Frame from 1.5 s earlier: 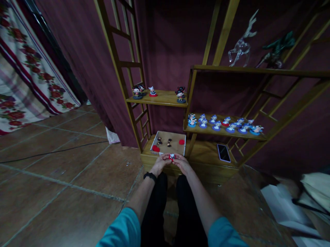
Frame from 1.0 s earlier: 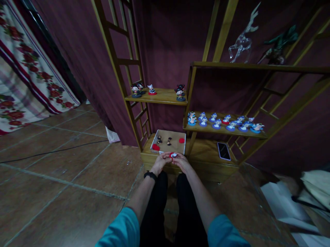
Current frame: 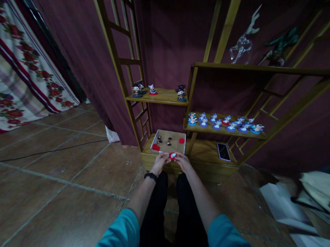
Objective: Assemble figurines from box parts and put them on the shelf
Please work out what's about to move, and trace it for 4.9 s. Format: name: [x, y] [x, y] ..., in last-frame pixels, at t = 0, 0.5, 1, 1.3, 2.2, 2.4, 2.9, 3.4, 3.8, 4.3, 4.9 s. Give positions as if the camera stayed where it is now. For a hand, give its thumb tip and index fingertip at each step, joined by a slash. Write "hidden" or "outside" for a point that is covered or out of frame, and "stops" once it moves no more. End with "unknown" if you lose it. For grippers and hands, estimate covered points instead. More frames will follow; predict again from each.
left hand: [170, 155]/[169, 154] [171, 157]/[171, 156] [172, 157]/[171, 158] [171, 156]/[170, 156] [173, 159]/[173, 154] stops

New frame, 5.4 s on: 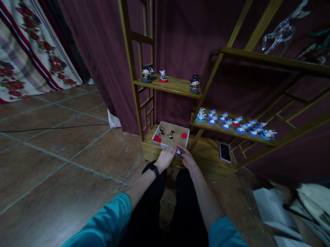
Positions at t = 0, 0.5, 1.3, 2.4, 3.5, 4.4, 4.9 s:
white-haired figurine on red base: [178, 151] [178, 152] [177, 151] [175, 147] [174, 146] [176, 146] [177, 147]

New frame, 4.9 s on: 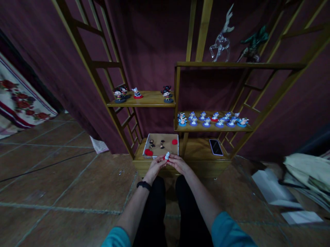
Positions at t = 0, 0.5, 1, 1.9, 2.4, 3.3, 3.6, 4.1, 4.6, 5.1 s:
white-haired figurine on red base: [167, 157] [167, 158] [167, 158] [167, 160] [168, 159] [167, 158] [166, 158] [165, 158] [165, 160] [154, 145]
left hand: [167, 161]/[167, 156] [167, 161]/[164, 157] [164, 159]/[163, 157] [166, 160]/[165, 161] [166, 160]/[166, 160] [166, 161]/[166, 157] [169, 164]/[167, 157] [169, 164]/[166, 158] [169, 166]/[167, 160] [159, 152]/[157, 147]

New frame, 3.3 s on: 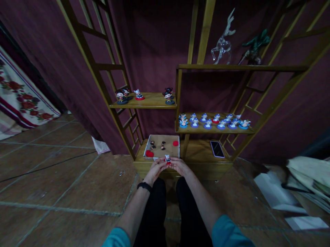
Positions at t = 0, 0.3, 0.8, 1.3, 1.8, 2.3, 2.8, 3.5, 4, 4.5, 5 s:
white-haired figurine on red base: [168, 160] [167, 160] [166, 160] [166, 161] [154, 146] [143, 94] [145, 94] [148, 94] stops
left hand: [167, 163]/[166, 159] [170, 165]/[168, 159] [170, 165]/[167, 160] [170, 168]/[168, 162] [160, 153]/[158, 148] [152, 99]/[148, 96] unknown
right hand: [170, 162]/[169, 159] [170, 162]/[168, 159] [170, 163]/[168, 159] [170, 163]/[168, 161] [173, 162]/[171, 160] [176, 162]/[173, 159] stops

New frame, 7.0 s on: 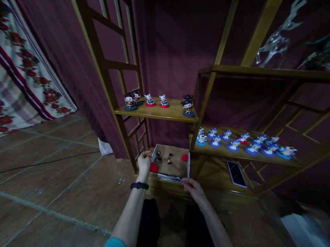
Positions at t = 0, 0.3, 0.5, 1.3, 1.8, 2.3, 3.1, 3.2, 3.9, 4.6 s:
round red base: [154, 167] [157, 166] [160, 164] [168, 159] [159, 153] [150, 150] [165, 152] [167, 152] [170, 152] [171, 154]
small dark-haired figurine: [170, 158] [170, 158] [170, 158] [170, 158] [170, 158] [170, 158] [173, 158] [174, 156] stops
left hand: [151, 156]/[152, 152] [158, 162]/[159, 161] [158, 165]/[159, 166] [166, 159]/[168, 158] [161, 155]/[159, 152] [152, 149]/[150, 149] [166, 153]/[164, 152] [168, 153]/[168, 152] [171, 153]/[172, 152] [172, 155]/[173, 154]
right hand: [184, 183]/[182, 181] [175, 163]/[174, 163] [169, 162]/[169, 162] [171, 159]/[171, 159] [173, 156]/[172, 156] [174, 156]/[173, 156] [171, 157]/[171, 155] [173, 156]/[172, 153] stops

